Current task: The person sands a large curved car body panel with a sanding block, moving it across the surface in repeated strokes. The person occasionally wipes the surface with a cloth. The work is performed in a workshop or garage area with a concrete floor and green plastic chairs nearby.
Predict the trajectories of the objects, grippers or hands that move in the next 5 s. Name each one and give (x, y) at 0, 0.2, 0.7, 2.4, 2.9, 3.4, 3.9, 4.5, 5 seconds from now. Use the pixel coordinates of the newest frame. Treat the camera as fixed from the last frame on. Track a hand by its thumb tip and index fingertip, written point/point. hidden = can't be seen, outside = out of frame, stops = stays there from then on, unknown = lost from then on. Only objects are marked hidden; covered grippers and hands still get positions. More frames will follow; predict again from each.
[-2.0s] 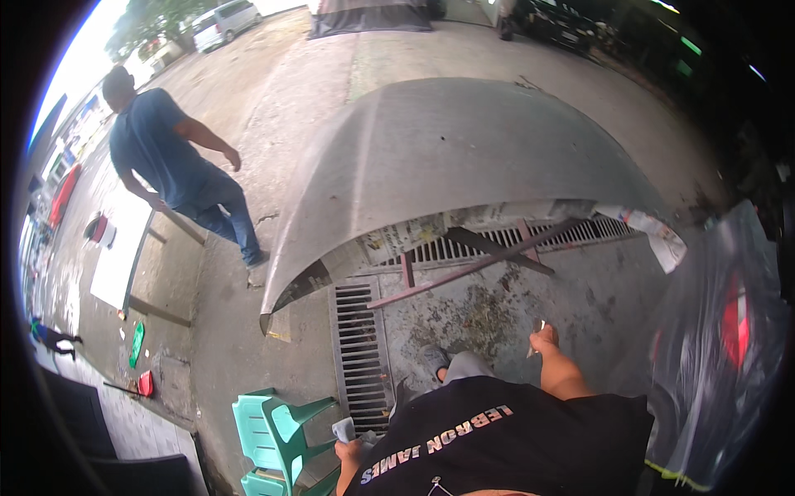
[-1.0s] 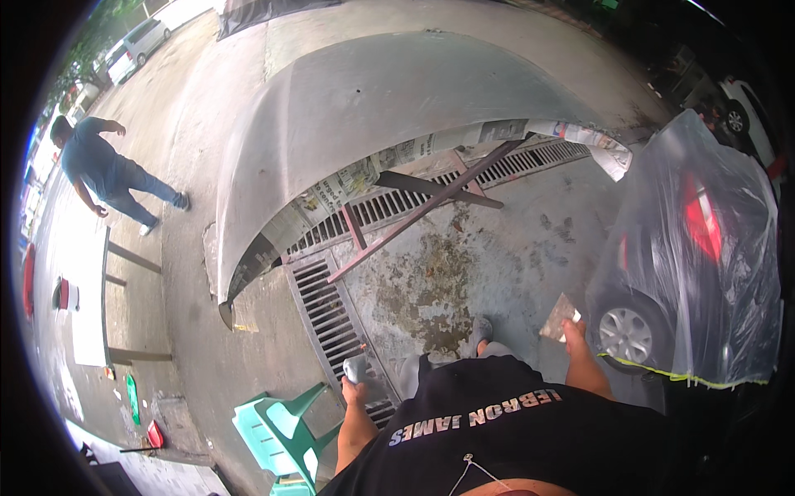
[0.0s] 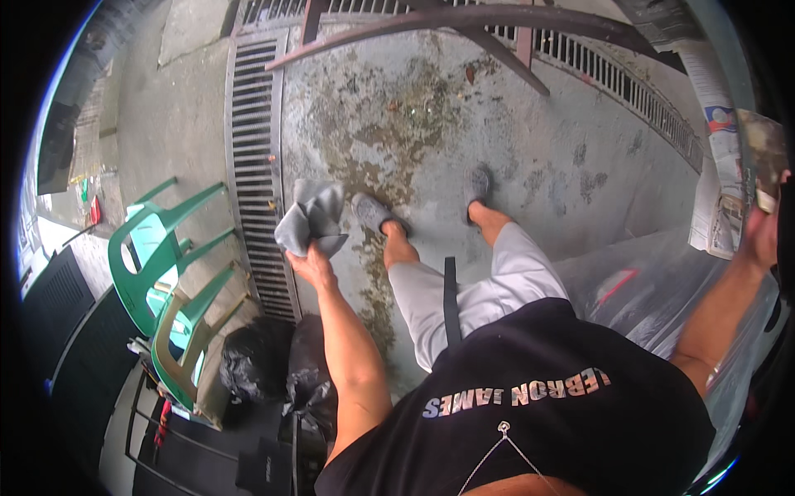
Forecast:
wide metal scraper with white grip: (761, 155) (706, 147) (676, 134) hidden hidden hidden hidden hidden (235, 196)
light gray cloth: (312, 219) (344, 249) (388, 256) (402, 261) (398, 252) (392, 250) (385, 248) (380, 246) (281, 252)
left hand: (312, 240)/(297, 237) (337, 256)/(331, 251) (391, 266)/(377, 262) (397, 274)/(380, 267) (398, 269)/(377, 258) (392, 265)/(372, 256) (385, 261)/(369, 256) (378, 260)/(361, 255) (274, 264)/(264, 258)

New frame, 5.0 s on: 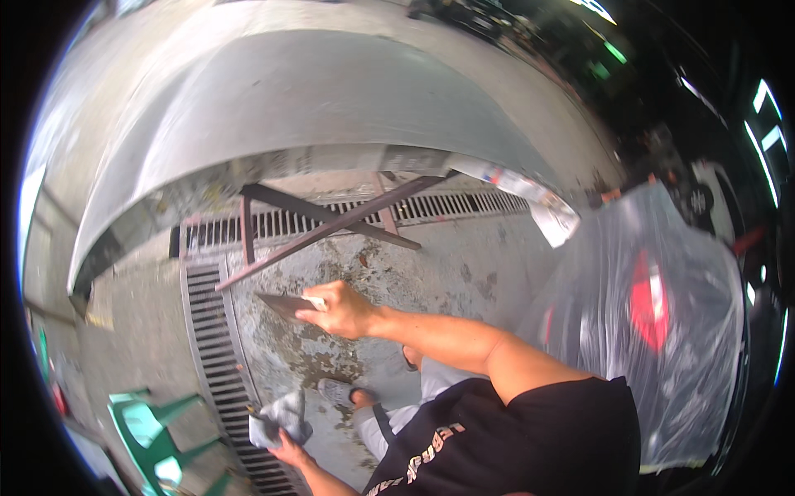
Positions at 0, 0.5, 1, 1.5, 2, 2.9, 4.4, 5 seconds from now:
wide metal scraper with white grip: (289, 305) (459, 272) (549, 296) (587, 296) (594, 223) (559, 183) (541, 174) (546, 171)
light gray cloth: (281, 422) (278, 452) (329, 397) (392, 372) (408, 333) (456, 369) (480, 378) (473, 382)
left hand: (279, 430)/(267, 433) (296, 452)/(290, 446) (327, 394)/(309, 390) (374, 359)/(356, 360) (415, 326)/(396, 331) (455, 362)/(437, 374) (478, 374)/(464, 388) (473, 377)/(457, 392)
right hand: (299, 312)/(305, 305) (462, 278)/(463, 268) (553, 299)/(550, 291) (593, 292)/(589, 287) (598, 221)/(596, 216) (561, 179)/(557, 175) (540, 167)/(534, 163) (544, 168)/(538, 164)

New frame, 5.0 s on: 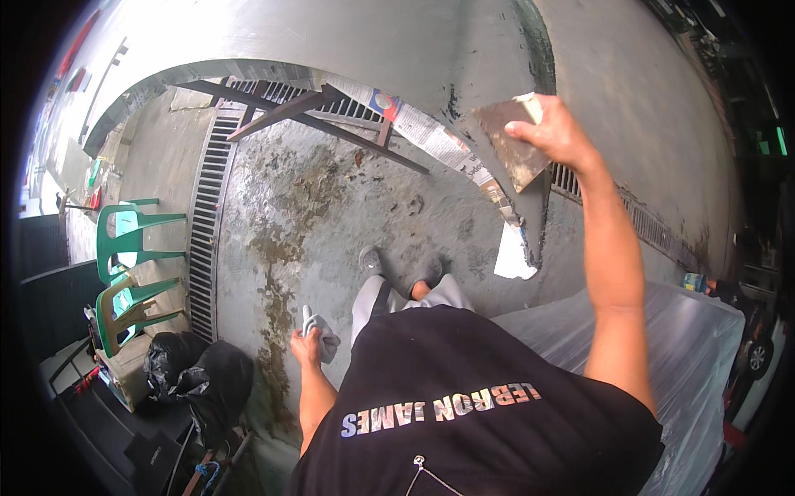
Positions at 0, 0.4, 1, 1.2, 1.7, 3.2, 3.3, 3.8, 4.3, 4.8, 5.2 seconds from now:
wide metal scraper with white grip: (513, 141) (512, 141) (527, 191) (528, 192) (533, 188) (534, 194) (538, 193) (551, 166) (542, 167) (549, 166) (537, 173)
right hand: (505, 133)/(506, 122) (516, 127)/(518, 114) (530, 179)/(534, 167) (532, 178)/(533, 164) (533, 175)/(533, 162) (543, 177)/(544, 167) (542, 178)/(543, 168) (540, 163)/(542, 150) (539, 158)/(543, 144) (539, 156)/(539, 145) (533, 156)/(535, 144)

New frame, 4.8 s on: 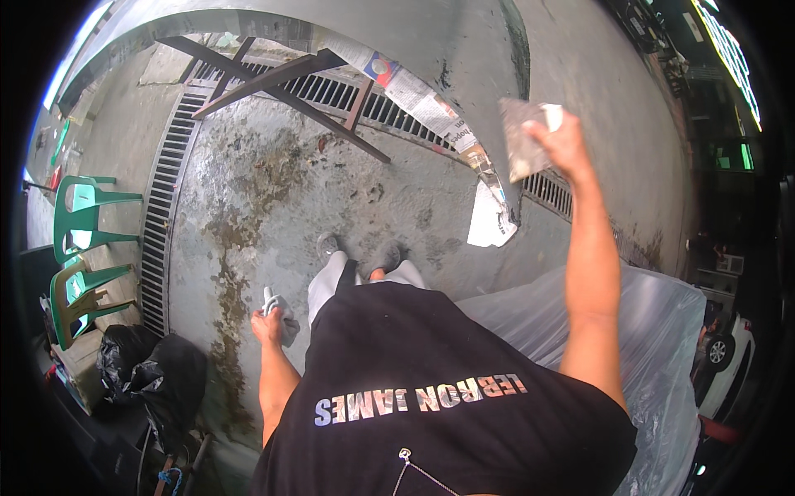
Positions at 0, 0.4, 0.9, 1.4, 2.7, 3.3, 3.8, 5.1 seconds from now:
wide metal scraper with white grip: (528, 138) (516, 145) (510, 136) (495, 159) (505, 147) (510, 146) (516, 169) (525, 169)
light gray cloth: (281, 316) (285, 321) (284, 313) (286, 320) (298, 313) (301, 317) stops
left hand: (277, 310)/(263, 312) (281, 312)/(268, 314) (279, 305)/(267, 307) (283, 311)/(271, 314) (299, 310)/(288, 313) stops
right hand: (520, 127)/(520, 120) (514, 129)/(515, 120) (500, 130)/(506, 120) (497, 144)/(504, 130) (494, 126)/(489, 121) (501, 134)/(496, 124) (508, 151)/(504, 143) (517, 169)/(518, 156)

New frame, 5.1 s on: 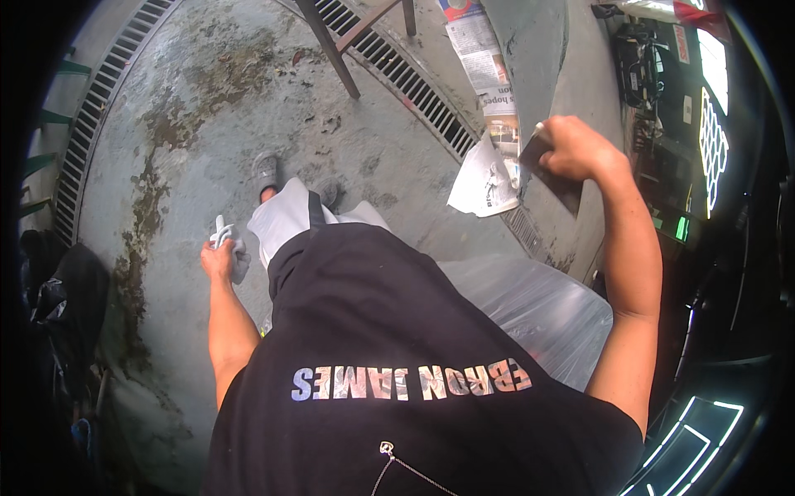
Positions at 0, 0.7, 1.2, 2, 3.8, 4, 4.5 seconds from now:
wide metal scraper with white grip: (550, 171) (536, 183) (527, 183) (529, 194) (531, 206) (530, 202) (504, 208)
light gray cloth: (230, 246) (209, 235) (211, 251) (209, 243) (203, 244) (206, 238) (206, 227)
left hand: (229, 242)/(215, 242) (209, 224)/(190, 222) (210, 240)/(190, 239) (211, 234)/(190, 231) (202, 233)/(181, 231) (205, 230)/(184, 225) (205, 218)/(185, 213)
right hand: (545, 169)/(546, 157) (539, 185)/(542, 177) (535, 179)/(532, 162) (535, 188)/(535, 175) (538, 195)/(539, 184) (536, 198)/(539, 187) (508, 203)/(509, 187)

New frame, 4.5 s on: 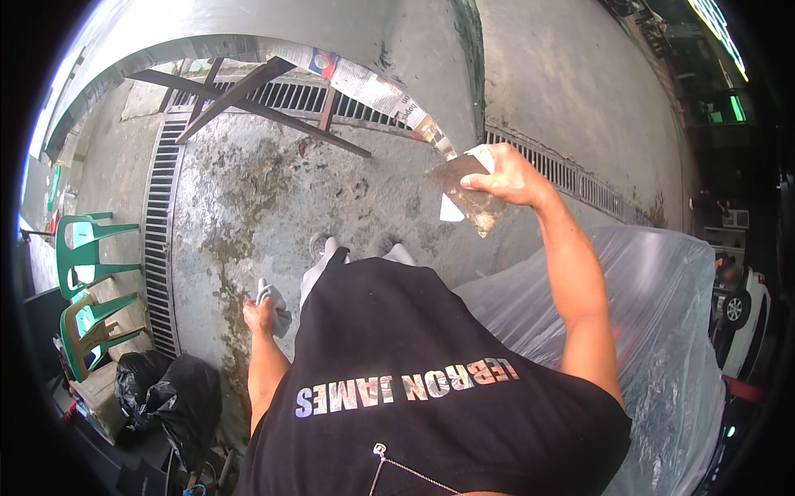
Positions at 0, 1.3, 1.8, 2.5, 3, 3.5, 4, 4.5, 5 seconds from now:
wide metal scraper with white grip: (468, 188) (505, 186) (521, 192) (498, 198) (502, 191) (507, 185) (517, 191) (520, 199) (507, 185)
light gray cloth: (273, 306) (263, 290) (260, 291) (262, 297) (266, 290) (265, 298) (265, 291) (267, 292) (270, 303)
left hand: (268, 300)/(254, 301) (259, 281)/(246, 283) (257, 281)/(244, 282) (260, 286)/(247, 286) (261, 281)/(247, 281) (261, 287)/(249, 287) (262, 283)/(249, 283) (262, 283)/(250, 284) (264, 295)/(250, 297)
right hand: (466, 182)/(465, 167) (513, 179)/(512, 166) (527, 182)/(527, 171) (509, 190)/(508, 179) (509, 183)/(508, 172) (514, 177)/(510, 166) (520, 184)/(518, 170) (521, 188)/(527, 180) (503, 177)/(513, 172)

